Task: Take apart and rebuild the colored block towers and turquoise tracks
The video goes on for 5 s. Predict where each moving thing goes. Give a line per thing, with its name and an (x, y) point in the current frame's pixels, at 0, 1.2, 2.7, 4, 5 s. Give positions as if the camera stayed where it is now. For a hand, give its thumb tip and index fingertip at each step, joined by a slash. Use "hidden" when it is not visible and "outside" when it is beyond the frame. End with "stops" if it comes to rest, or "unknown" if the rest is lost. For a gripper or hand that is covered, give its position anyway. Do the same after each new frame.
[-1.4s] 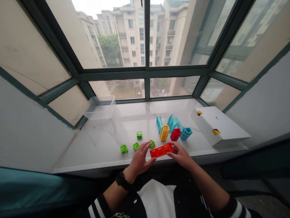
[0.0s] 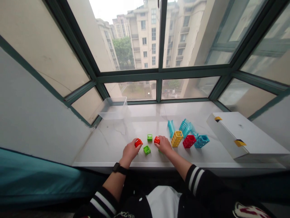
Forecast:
orange block: (138, 143) (142, 136) stops
yellow block: (179, 134) (177, 135) (167, 151) (156, 144) (156, 145)
yellow block: (176, 140) (175, 140) (161, 152) (144, 139) (145, 142)
yellow block: (174, 144) (174, 144) (157, 153) hidden hidden
left hand: (141, 144)/(138, 140) (152, 162)/(154, 158) (162, 158)/(160, 148) (146, 140)/(143, 137) (146, 142)/(144, 137)
right hand: (156, 143)/(158, 138) (179, 138)/(176, 129) (166, 155)/(163, 148) (155, 147)/(155, 141) (154, 146)/(156, 144)

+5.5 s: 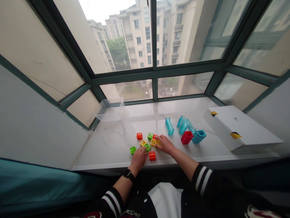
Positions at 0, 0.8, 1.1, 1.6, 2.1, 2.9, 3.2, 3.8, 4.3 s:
red block: (188, 136) (187, 135) (169, 147) (164, 150) (165, 151) (155, 149) stops
red block: (184, 140) (180, 138) (158, 147) (138, 139) hidden hidden hidden (139, 149) (139, 148)
red block: (186, 138) (183, 137) (162, 147) (140, 137) (147, 137) (144, 139) stops
blue block: (196, 139) (196, 139) (196, 139) (196, 139) (196, 139) (196, 139) (196, 139) (196, 139) (185, 144)
blue block: (198, 137) (198, 137) (198, 137) (198, 137) (198, 137) (198, 137) (198, 137) (198, 137) (189, 141)
blue block: (202, 134) (202, 134) (202, 134) (202, 134) (202, 134) (202, 134) (202, 134) (202, 134) (194, 139)
left hand: (148, 153)/(147, 149) (147, 154)/(147, 148) (162, 153)/(160, 140) (141, 140)/(138, 134) (149, 141)/(146, 137) (145, 145)/(145, 142) (144, 148)/(144, 141) (139, 150)/(139, 145) (142, 150)/(140, 143)
right hand: (157, 145)/(155, 138) (187, 136)/(185, 131) (170, 150)/(168, 142) (164, 154)/(165, 148) (166, 156)/(166, 150) (158, 152)/(157, 146) (159, 152)/(160, 146) (170, 138)/(170, 130) (192, 139)/(191, 134)

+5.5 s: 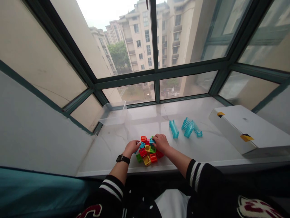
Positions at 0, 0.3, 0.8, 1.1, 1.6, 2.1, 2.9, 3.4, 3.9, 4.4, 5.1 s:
green block: (139, 157) (139, 157) (139, 157) (139, 157) (139, 157) (139, 157) (139, 157) (139, 157) hidden hidden (125, 159)
green block: (155, 140) (155, 140) (155, 140) (155, 140) (155, 140) (155, 140) (155, 140) (155, 140) (155, 140) (137, 141) (136, 140)
orange block: (144, 139) (144, 139) (144, 139) (144, 139) (144, 139) (144, 139) (133, 143) (129, 146) (129, 146) (127, 145) (126, 144)
orange block: (160, 141) (160, 141) (160, 141) (160, 141) (160, 141) (160, 141) (160, 141) (160, 141) (160, 141) (141, 141) (141, 141)
orange block: (153, 158) (153, 158) (153, 158) (153, 158) (153, 158) (153, 158) (153, 158) (153, 158) (153, 158) (140, 158) hidden
yellow block: (164, 147) (164, 147) (164, 147) (164, 147) (157, 146) (157, 148) (150, 143) (149, 143) (149, 143) (147, 144) (145, 145)
yellow block: (147, 160) (147, 160) (147, 160) (147, 160) (147, 160) (147, 160) (147, 160) (147, 160) (136, 164) (135, 162) (131, 161)
red block: (159, 154) (159, 154) (159, 154) (159, 154) (159, 154) (159, 154) (150, 152) (148, 154) (147, 155) (146, 153) hidden
red block: (143, 153) (143, 153) (143, 153) (143, 153) (143, 153) (143, 153) (143, 153) (131, 158) (130, 158) (129, 155) (127, 154)
blue block: (142, 145) (142, 146) (142, 146) (142, 146) (138, 145) (137, 145) (132, 148) (128, 150) (128, 151) (126, 150) (124, 149)
blue block: (152, 141) (152, 142) (152, 143) (153, 144) (153, 144) (153, 144) (153, 144) (153, 144) (153, 144) (134, 145) (133, 144)
blue block: (154, 146) (153, 146) (155, 149) (156, 151) (153, 153) (147, 152) (147, 152) (147, 152) (147, 152) (136, 153) (133, 151)
left hand: (141, 143)/(140, 143) (140, 138)/(139, 137) (156, 153)/(157, 148) (155, 156)/(155, 147) (149, 154)/(148, 149) (137, 144)/(135, 139) (135, 142)/(134, 140) (130, 149)/(129, 146) (134, 157)/(124, 150) (141, 160)/(127, 153) (148, 158)/(147, 148)
right hand: (153, 144)/(153, 141) (153, 144)/(154, 141) (151, 142)/(153, 140) (157, 137)/(156, 136) (156, 147)/(155, 141) (162, 165)/(163, 147) (151, 156)/(151, 144) (152, 156)/(150, 153) (153, 151)/(153, 150) (151, 156)/(149, 143) (175, 154)/(172, 146)

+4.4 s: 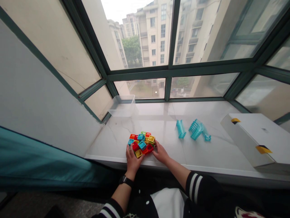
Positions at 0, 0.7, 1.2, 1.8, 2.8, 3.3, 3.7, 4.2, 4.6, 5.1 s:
green block: hidden (129, 149) (127, 151) (118, 152) stops
green block: (143, 134) (142, 133) (141, 133) (132, 133) stops
orange block: (132, 137) (132, 135) (130, 135) (122, 136) stops
orange block: (148, 134) (147, 135) (145, 135) (137, 134) stops
orange block: (145, 151) hidden hidden hidden (130, 151) stops
yellow block: (151, 139) (149, 140) hidden hidden (137, 139) stops
yellow block: (139, 153) (135, 152) (133, 152) (125, 153) stops
red block: (150, 148) hidden hidden hidden (135, 148) stops
red block: (135, 146) (133, 145) (129, 145) (121, 146) stops
blue block: (131, 142) (129, 141) (127, 140) (119, 141) stops
blue block: (141, 137) (140, 136) (138, 136) (130, 136) stops
blue block: (142, 145) (139, 143) (137, 143) (128, 144) stops
straight turquoise track: (181, 130) (181, 130) (181, 130) (181, 130) (179, 127) (179, 129) (169, 140) (164, 146) stops
straight turquoise track: hidden hidden hidden hidden hidden hidden (168, 137) (173, 137) (171, 143) (170, 146)
straight turquoise track: hidden hidden hidden hidden hidden hidden (170, 135) (174, 135) (173, 140) (178, 140)
left hand: (143, 153)/(131, 144) (151, 152)/(152, 143) (148, 147)/(151, 139) (142, 145)/(143, 138) (159, 152)/(160, 147) (159, 152)/(160, 146) (162, 153)/(159, 144) stops
right hand: (153, 152)/(153, 139) (179, 154)/(176, 146) (183, 156)/(180, 149) (183, 156)/(180, 150) (178, 130)/(179, 121) (179, 130)/(185, 121) (170, 144)/(173, 131) (171, 143)/(178, 134) (170, 146)/(175, 137) (177, 144)/(182, 137)

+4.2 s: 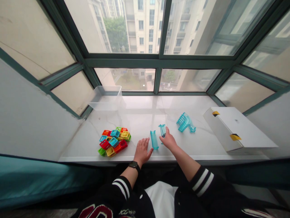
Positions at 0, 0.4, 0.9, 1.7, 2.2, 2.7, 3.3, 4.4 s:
straight turquoise track: (162, 131) (160, 136) (166, 139) stops
straight turquoise track: (163, 129) (162, 134) (168, 134) (176, 136) stops
curved turquoise track: (184, 122) (184, 122) (184, 122) (184, 122) (183, 122) (183, 122) (180, 123) (171, 127)
right hand: (160, 137)/(167, 127) (159, 140)/(163, 131) (166, 137)/(170, 130) (190, 116)/(192, 113) (181, 116)/(187, 115) (179, 118)/(181, 119) (176, 121)/(178, 120) (170, 125)/(177, 123)

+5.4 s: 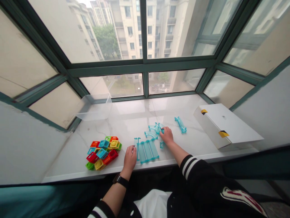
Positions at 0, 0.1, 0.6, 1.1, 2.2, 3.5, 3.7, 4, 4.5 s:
curved turquoise track: (159, 128) (162, 125) (149, 128) (141, 139) (144, 140) (140, 142) (141, 143) (141, 143) (143, 140)
curved turquoise track: (151, 135) (151, 135) (151, 135) (146, 139) (149, 138) (142, 139) (143, 139) (143, 140) (147, 142)
curved turquoise track: (154, 128) (154, 128) (154, 128) (154, 128) (154, 130) (139, 135) (139, 134) (146, 133) (146, 133)
thin turquoise track: (138, 148) (137, 148) (134, 145) (135, 143) (131, 148) (135, 145) (135, 146) (135, 146) (137, 141)
left hand: (135, 147)/(136, 148) (134, 148)/(136, 149) (132, 145)/(134, 146) (137, 144)/(137, 145) (141, 158)/(142, 158) (139, 155)/(143, 151) (137, 155)/(142, 151) (136, 154)/(139, 149) (132, 150)/(136, 145)
right hand: (161, 132)/(161, 130) (164, 130)/(163, 128) (151, 132)/(150, 130) (145, 142)/(142, 134) (156, 129)/(158, 128) (144, 149)/(142, 137) (146, 149)/(143, 138) (148, 149)/(143, 136) (153, 147)/(147, 135)

